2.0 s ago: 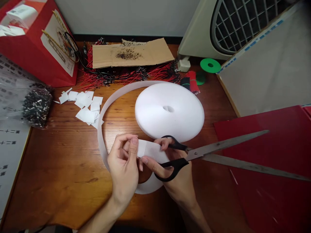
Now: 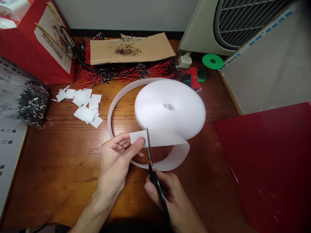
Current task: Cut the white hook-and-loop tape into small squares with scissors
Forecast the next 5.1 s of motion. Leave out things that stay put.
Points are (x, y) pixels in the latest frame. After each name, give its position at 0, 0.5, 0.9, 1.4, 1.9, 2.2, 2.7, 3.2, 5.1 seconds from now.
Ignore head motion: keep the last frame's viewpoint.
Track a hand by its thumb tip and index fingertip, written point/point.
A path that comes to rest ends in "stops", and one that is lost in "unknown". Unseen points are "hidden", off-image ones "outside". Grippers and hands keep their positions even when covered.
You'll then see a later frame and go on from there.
black-handled scissors: (152, 170) (152, 168) (151, 167) (152, 166) (153, 163) (152, 162) (154, 158) (152, 163) hidden
small white tape square: (138, 140) (138, 140) (138, 140) (139, 142) (141, 144) (140, 144) (142, 147) (102, 121) (72, 91)
left hand: (153, 141)/(142, 144) (152, 140)/(143, 141) (151, 139)/(144, 143) (151, 140)/(144, 144) (151, 141)/(146, 147) (152, 142)/(147, 148) (155, 147)/(146, 150) (104, 121)/(95, 115) (80, 81)/(73, 74)
right hand: (141, 181)/(144, 193) (141, 178)/(153, 195) (138, 184)/(155, 197) (138, 181)/(155, 196) (141, 180)/(156, 194) (140, 179)/(154, 194) (142, 171)/(151, 188) (143, 176)/(159, 193) unknown

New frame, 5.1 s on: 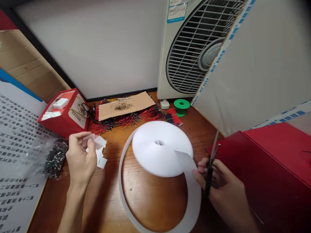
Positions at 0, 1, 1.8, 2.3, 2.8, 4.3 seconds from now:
left hand: (96, 139)/(92, 136) (92, 150)/(94, 149) (86, 152)/(90, 142) (81, 152)/(88, 149) (83, 151)/(86, 151) (88, 153)/(86, 151)

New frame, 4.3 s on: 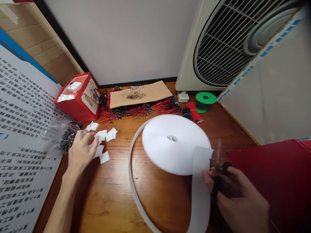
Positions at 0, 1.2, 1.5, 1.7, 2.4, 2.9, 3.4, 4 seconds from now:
black-handled scissors: (218, 168) (254, 173) (235, 167) (230, 166) (232, 167) (233, 168) (246, 175) (287, 216)
small white tape square: hidden (178, 226) (178, 226) (180, 225) (139, 193) (119, 177) stops
left hand: (98, 137)/(96, 136) (147, 146)/(152, 145) (164, 173)/(164, 173) outside/(193, 217) (169, 206)/(180, 219) (127, 144)/(128, 143) (176, 143)/(182, 117) (180, 145)/(190, 124)
right hand: (201, 172)/(215, 170) (209, 167)/(224, 170) (206, 166)/(220, 168) (206, 167)/(220, 167) (204, 168)/(223, 169) (208, 172)/(219, 168) (219, 173)/(231, 172) (234, 201)/(251, 202)

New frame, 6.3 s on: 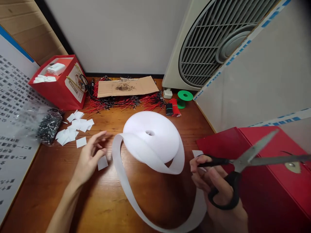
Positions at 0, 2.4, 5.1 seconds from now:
black-handled scissors: (241, 164) (185, 160) (181, 164)
small white tape square: (102, 162) (102, 162) (129, 150)
left hand: (107, 147)/(108, 134) (112, 177)/(124, 156) (127, 147)/(123, 142)
right hand: (204, 164)/(196, 163) (162, 186)/(155, 174) (146, 149)/(156, 156)

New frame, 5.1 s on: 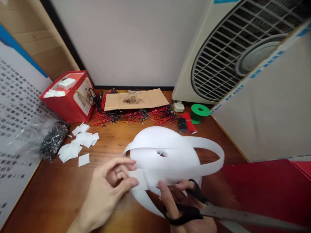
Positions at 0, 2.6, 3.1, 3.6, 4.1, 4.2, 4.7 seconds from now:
black-handled scissors: (211, 211) (150, 227) (145, 207) stops
roll of white hook-and-loop tape: (163, 157) (160, 161) stops
small white tape square: (138, 179) (130, 172) (131, 175) (133, 175) (133, 175) stops
left hand: (135, 177)/(130, 166) (140, 170)/(137, 178) (142, 172)/(139, 177) (142, 170)/(142, 175) (142, 170)/(142, 179) (143, 170)/(143, 182) (143, 172)/(144, 178)
right hand: (159, 180)/(173, 189) outside (133, 223)/outside (135, 221)/outside (135, 223)/outside (132, 225)/outside (133, 227)/outside

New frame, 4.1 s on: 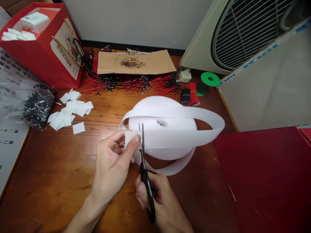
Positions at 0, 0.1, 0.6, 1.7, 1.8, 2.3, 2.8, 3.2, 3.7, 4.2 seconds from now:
black-handled scissors: (144, 166) (144, 166) (144, 166) (146, 162) (145, 162) (145, 164) (145, 165) (144, 163) (144, 163) (152, 164)
small white tape square: (133, 140) (134, 141) (134, 141) (136, 143) (135, 144) (134, 146) (133, 148) stops
left hand: (143, 135)/(142, 144) (144, 135)/(143, 146) (144, 136)/(144, 143) (143, 138)/(141, 144) (143, 137)/(142, 142) (144, 138)/(137, 148) (143, 139)/(136, 149) (140, 141)/(133, 148) (140, 141)/(132, 148) (141, 140)/(137, 151)
right hand: (134, 178)/(141, 197) (132, 180)/(140, 199) (133, 181)/(143, 202) (135, 174)/(147, 197) (135, 174)/(147, 198) (133, 176)/(146, 196) (137, 179)/(148, 201) (136, 180)/(142, 193) (136, 181)/(147, 197) (160, 180)/(159, 207)

